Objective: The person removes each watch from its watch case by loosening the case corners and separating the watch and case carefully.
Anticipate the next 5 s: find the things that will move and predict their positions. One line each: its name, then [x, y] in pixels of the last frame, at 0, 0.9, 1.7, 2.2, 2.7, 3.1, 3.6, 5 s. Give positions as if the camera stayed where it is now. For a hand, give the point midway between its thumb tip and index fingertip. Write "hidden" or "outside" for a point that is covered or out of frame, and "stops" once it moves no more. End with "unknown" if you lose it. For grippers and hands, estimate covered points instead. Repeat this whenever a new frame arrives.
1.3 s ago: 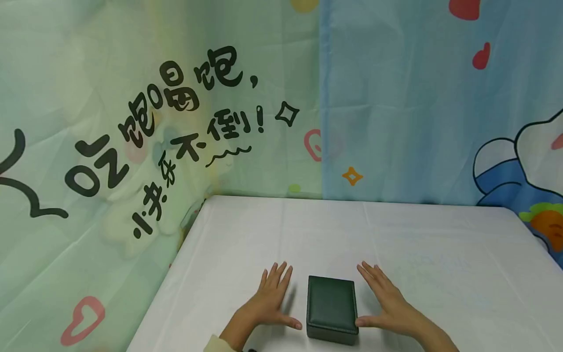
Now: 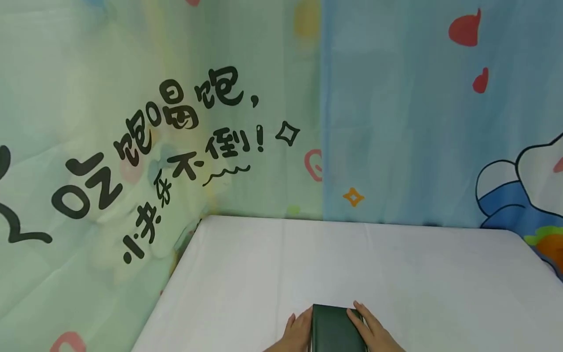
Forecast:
dark green hinged watch case: [338, 331] [339, 327] [338, 326] [336, 319] stops
gray-blue wristwatch: hidden [338, 347] [338, 347] [338, 347] [338, 347] [338, 347] [338, 347] [339, 330]
white watch cushion: hidden [337, 344] [337, 344] [337, 344] [337, 344] [337, 344] [337, 344] [334, 325]

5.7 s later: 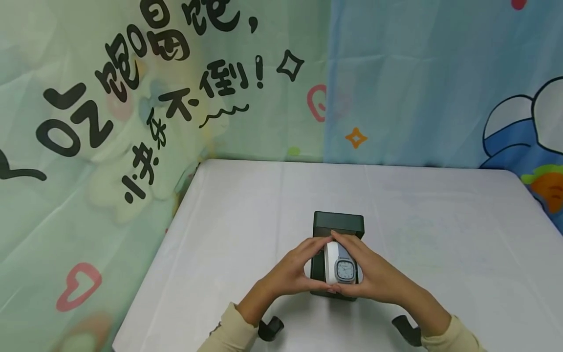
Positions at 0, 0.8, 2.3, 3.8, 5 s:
gray-blue wristwatch: [345, 268] [348, 274] [355, 267] [409, 254] [396, 272]
right hand: [346, 252] [349, 261] [355, 251] [410, 251] [410, 243]

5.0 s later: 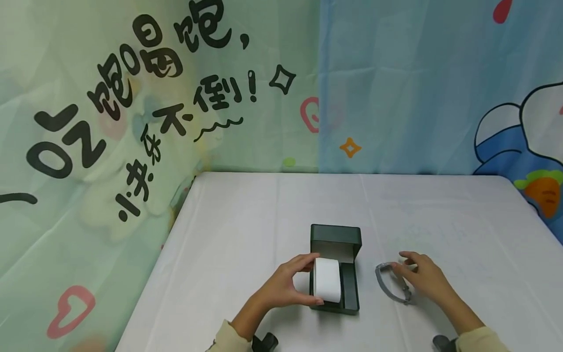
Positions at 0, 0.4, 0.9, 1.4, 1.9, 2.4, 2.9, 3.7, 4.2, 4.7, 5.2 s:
left hand: [337, 269] [337, 269] [342, 271] [344, 268] [344, 271] [344, 272] [343, 272] [343, 273] [335, 264] [326, 263] [328, 272]
right hand: [406, 251] [395, 242] [352, 270] [350, 269] [349, 272] stops

